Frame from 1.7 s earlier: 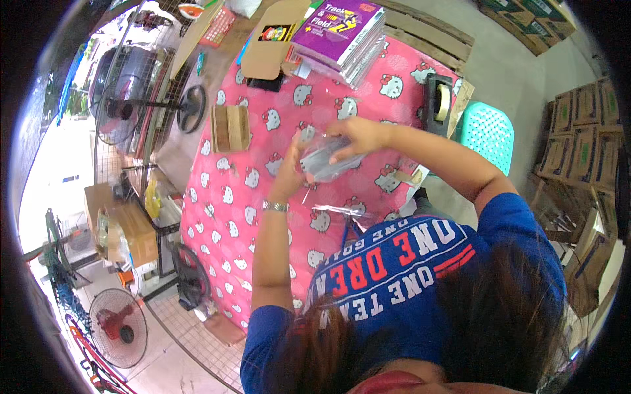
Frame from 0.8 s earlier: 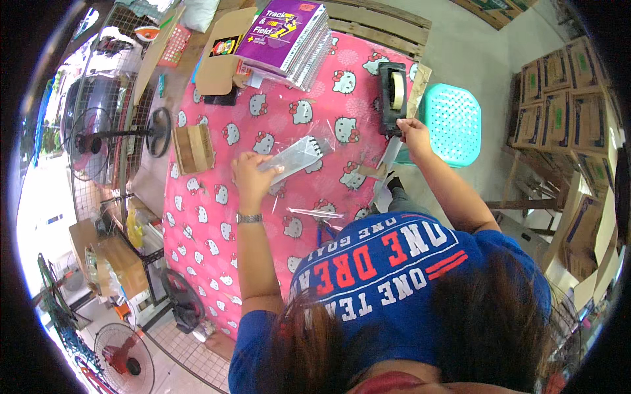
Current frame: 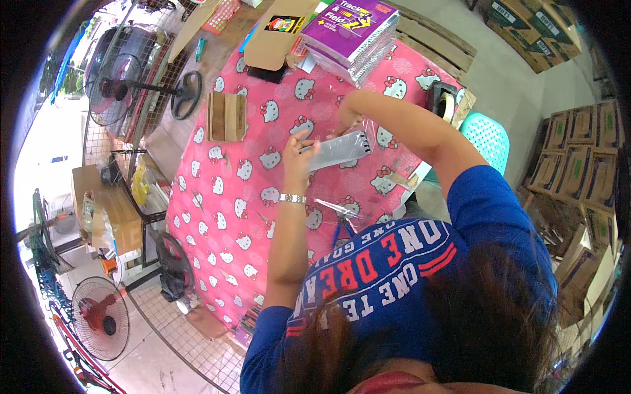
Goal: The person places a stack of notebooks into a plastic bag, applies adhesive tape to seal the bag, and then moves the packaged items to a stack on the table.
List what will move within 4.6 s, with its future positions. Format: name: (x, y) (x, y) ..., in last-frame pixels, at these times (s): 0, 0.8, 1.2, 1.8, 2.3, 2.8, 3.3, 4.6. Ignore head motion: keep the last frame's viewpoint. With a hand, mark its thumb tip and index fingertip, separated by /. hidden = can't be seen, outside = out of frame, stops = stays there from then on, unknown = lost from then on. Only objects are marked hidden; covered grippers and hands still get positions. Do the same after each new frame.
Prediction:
wrapped stack of spiral notebooks: (337, 151) (319, 174) (322, 175) (315, 171) (323, 170) stops
left hand: (321, 145)/(312, 132) (307, 187)/(294, 173) (304, 182)/(291, 171) (290, 200)/(298, 181) (345, 196)/(323, 176) (360, 194)/(335, 166) (351, 202)/(330, 171) (314, 191)/(313, 178)
right hand: (332, 144)/(352, 133) (346, 174)/(325, 139) (356, 145)/(353, 146) (340, 198)/(323, 179) (445, 139)/(449, 140) (398, 153)/(399, 154) (337, 169)/(335, 145) (336, 215)/(305, 210)

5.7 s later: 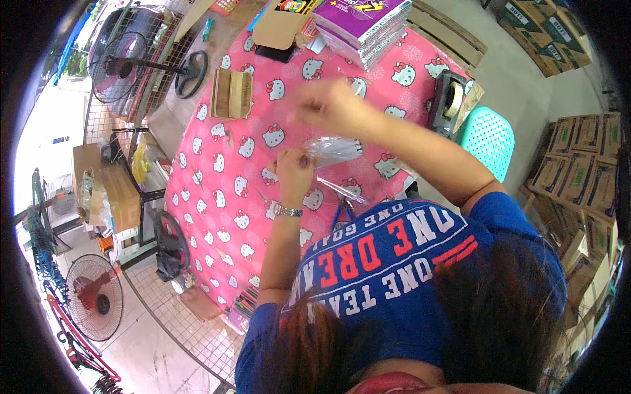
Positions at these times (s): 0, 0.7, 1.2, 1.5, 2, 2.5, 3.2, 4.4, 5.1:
wrapped stack of spiral notebooks: (331, 151) (324, 152) (334, 148) (331, 149) (333, 151) (337, 151) (338, 64) (362, 12) (362, 12)
stack of spiral notebooks with blue back cover: hidden hidden hidden hidden hidden hidden hidden (257, 311) (289, 290)
left hand: (311, 159)/(308, 149) (316, 168)/(316, 156) (319, 156)/(310, 154) (318, 153)/(309, 145) (315, 145)/(314, 144) (318, 143)/(311, 132) (234, 141)/(255, 115) (242, 318)/(249, 314) (285, 305)/(287, 293)
right hand: (299, 142)/(283, 113) (332, 164)/(311, 135) (361, 116)/(359, 96) (448, 128)/(448, 132) (435, 148)/(437, 151) (327, 138)/(336, 126) (361, 26)/(381, 2) (259, 319)/(261, 301) (291, 290)/(280, 314)

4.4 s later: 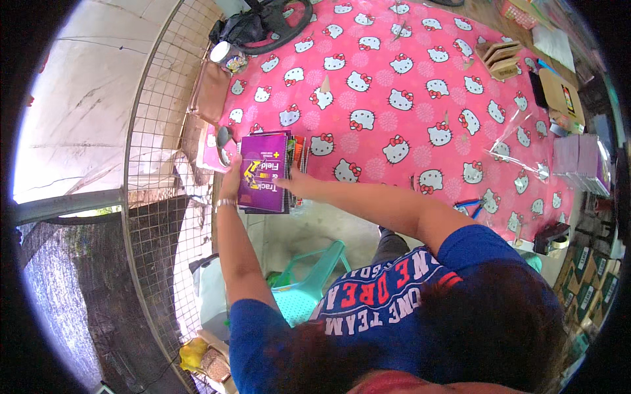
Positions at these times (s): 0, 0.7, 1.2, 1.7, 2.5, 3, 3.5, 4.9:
stack of spiral notebooks with blue back cover: (264, 171) (411, 209) (518, 189) (502, 184) (522, 162) (516, 165) (520, 160) (520, 160)
clear plastic wrapping sheet: (521, 146) (521, 146) (521, 146) (521, 146) (521, 146) (521, 146) (508, 196) (525, 172)
left hand: (237, 158)/(241, 162) (355, 210)/(360, 200) (501, 200)/(500, 163) (483, 196)/(489, 182) (507, 140)/(500, 135) (510, 141)/(500, 139) (479, 190)/(473, 170) (484, 185)/(489, 169)
right hand: (273, 183)/(286, 169) (448, 216)/(430, 226) (516, 208)/(525, 182) (501, 202)/(517, 179) (537, 170)/(531, 181) (536, 178)/(521, 182) (478, 213)/(479, 207) (496, 204)/(496, 189)

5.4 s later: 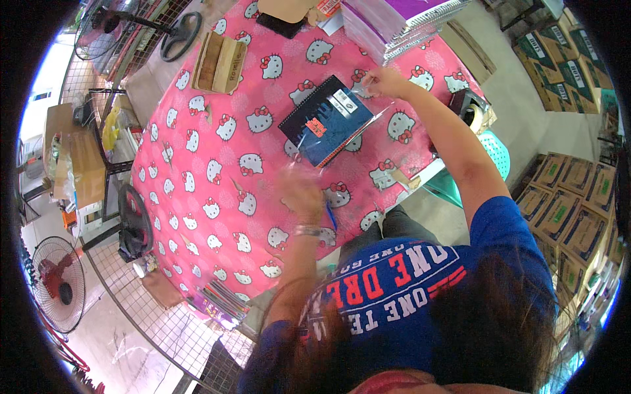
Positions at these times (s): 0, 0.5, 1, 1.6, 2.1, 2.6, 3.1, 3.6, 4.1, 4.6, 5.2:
clear plastic wrapping sheet: (330, 133) (315, 122) (291, 98) (352, 113) (340, 123) (354, 117) (352, 114) (335, 118) (333, 119) stops
black tape dispenser: (466, 110) (466, 110) (466, 110) (466, 110) (466, 110) (466, 110) (471, 88) (461, 91) stops
strip of clear adhesive tape: hidden hidden hidden hidden hidden hidden hidden (444, 135) (437, 136) (436, 138) (429, 133)
left hand: (309, 173)/(299, 165) (366, 167)/(347, 139) (338, 146)/(327, 128) (303, 156)/(298, 138) (316, 125)/(305, 114) (318, 127)/(314, 130) (347, 142)/(313, 115) (341, 149)/(317, 121) stops
right hand: (369, 89)/(365, 88) (320, 68)/(321, 63) (303, 82)/(299, 78) (327, 118)/(323, 112) (374, 102)/(370, 88) (331, 167)/(330, 130) (445, 110)/(470, 105) (440, 144)/(438, 147) (430, 147)/(429, 151) (434, 149)/(431, 156) (421, 143)/(418, 149)

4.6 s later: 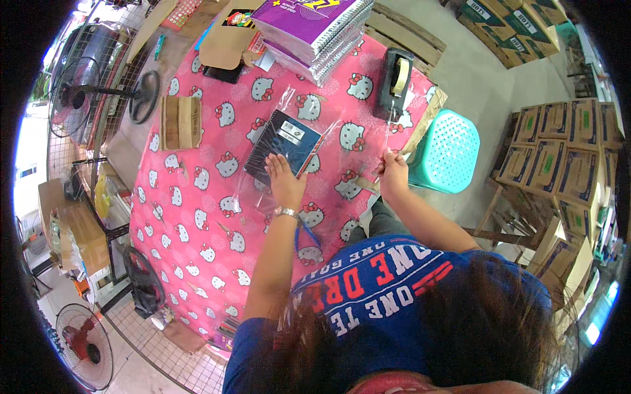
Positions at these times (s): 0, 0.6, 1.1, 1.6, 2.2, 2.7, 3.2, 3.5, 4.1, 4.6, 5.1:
stack of spiral notebooks with blue back cover: (283, 150) (284, 148) (286, 146) (284, 148) (284, 150) (281, 148) (287, 148) (287, 137) (292, 141) stops
clear plastic wrapping sheet: (283, 150) (284, 150) (286, 148) (283, 150) (282, 153) (279, 151) (287, 148) (286, 145) (292, 141) (289, 135) (292, 136)
strip of clear adhesive tape: (387, 136) (376, 135) (360, 125) (288, 146) (295, 146) hidden hidden hidden hidden hidden hidden
left hand: (306, 172)/(278, 154) (307, 171)/(279, 153) (308, 168)/(281, 149) (309, 170)/(283, 152) (308, 171)/(281, 153) (309, 173)/(266, 154) (280, 172)/(261, 154) (243, 121)/(256, 128) (238, 182)/(250, 151) (276, 162)/(277, 140) (327, 171)/(288, 138)
right hand: (388, 147)/(387, 155) (370, 147)/(369, 154) (353, 131)/(351, 136) (293, 153)/(300, 139) (308, 149)/(302, 136) (308, 146)/(305, 129) (300, 173)/(296, 146) (313, 175)/(299, 146) (324, 153)/(337, 108) (304, 171)/(290, 152) (388, 104)/(386, 107)

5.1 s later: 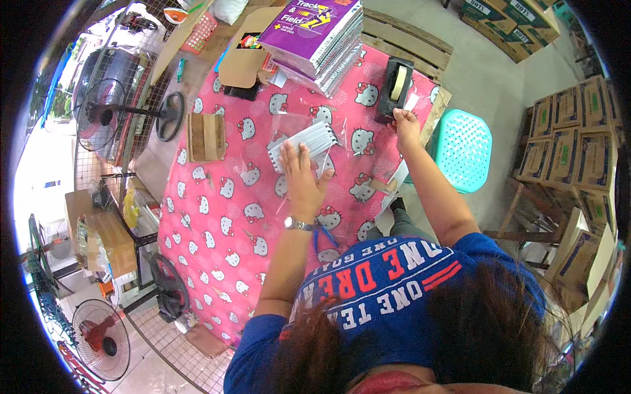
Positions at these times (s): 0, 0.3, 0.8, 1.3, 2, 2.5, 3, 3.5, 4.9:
stack of spiral notebooks with blue back cover: (304, 146) (303, 146) (297, 147) (311, 139) (302, 147) (305, 143) (309, 144) (312, 141) (302, 173)
clear plastic wrapping sheet: (304, 142) (303, 141) (293, 137) (307, 122) (302, 147) (307, 141) (309, 142) (312, 141) (300, 173)
left hand: (336, 171)/(301, 145) (341, 170)/(305, 141) (342, 169)/(316, 139) (296, 142)/(281, 116) (290, 161)/(289, 151) (288, 143)/(281, 134) (289, 141)/(287, 135) (268, 152)/(264, 149) (280, 201)/(286, 181)
right hand: (395, 108)/(393, 111) (374, 127)/(374, 128) (317, 137)/(314, 125) (310, 110)/(311, 95) (300, 164)/(279, 128) (396, 106)/(392, 111) (297, 105)/(306, 111) (301, 127)/(293, 113) (324, 186)/(311, 173)

